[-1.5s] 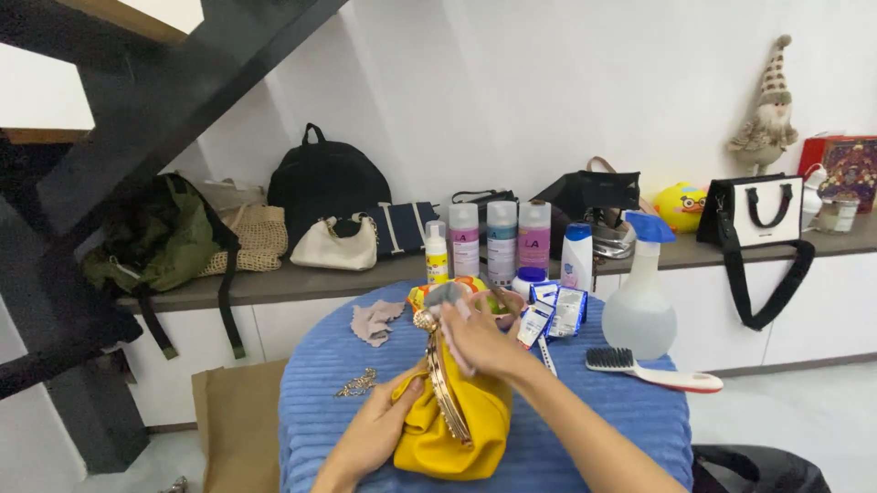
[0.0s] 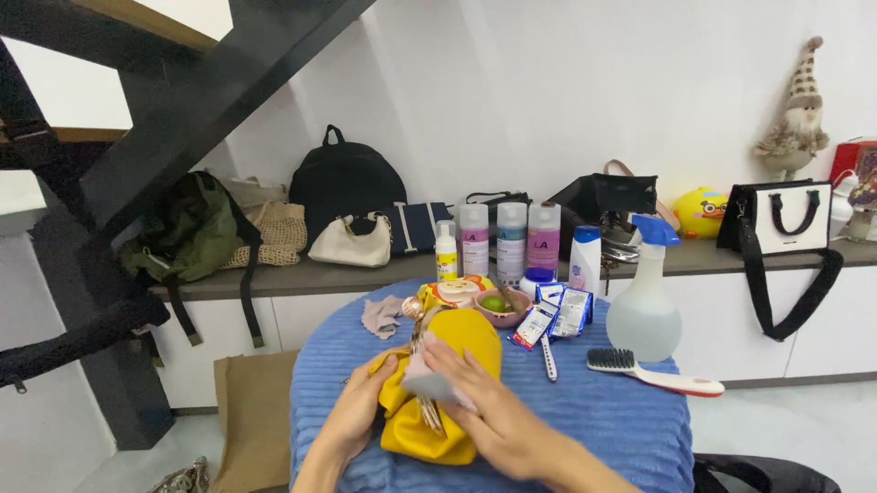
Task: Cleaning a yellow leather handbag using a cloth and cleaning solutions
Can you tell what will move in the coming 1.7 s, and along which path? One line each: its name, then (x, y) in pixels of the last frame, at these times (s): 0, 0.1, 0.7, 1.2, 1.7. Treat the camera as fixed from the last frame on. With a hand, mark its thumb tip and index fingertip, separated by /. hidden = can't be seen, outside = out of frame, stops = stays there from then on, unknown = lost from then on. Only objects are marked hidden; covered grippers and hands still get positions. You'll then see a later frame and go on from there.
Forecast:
yellow leather handbag: (441, 388) (438, 391) (434, 389) (417, 364) (384, 274)
small pink-grey wiping cloth: (430, 377) (453, 391) (443, 320) (490, 359) (484, 362)
left hand: (395, 363)/(417, 352) (396, 364)/(419, 354) (394, 360)/(415, 351) (361, 347)/(377, 335) (341, 261)/(348, 256)
right hand: (462, 404)/(432, 355) (466, 415)/(434, 376) (474, 340)/(443, 299) (507, 378)/(491, 370) (513, 382)/(483, 361)

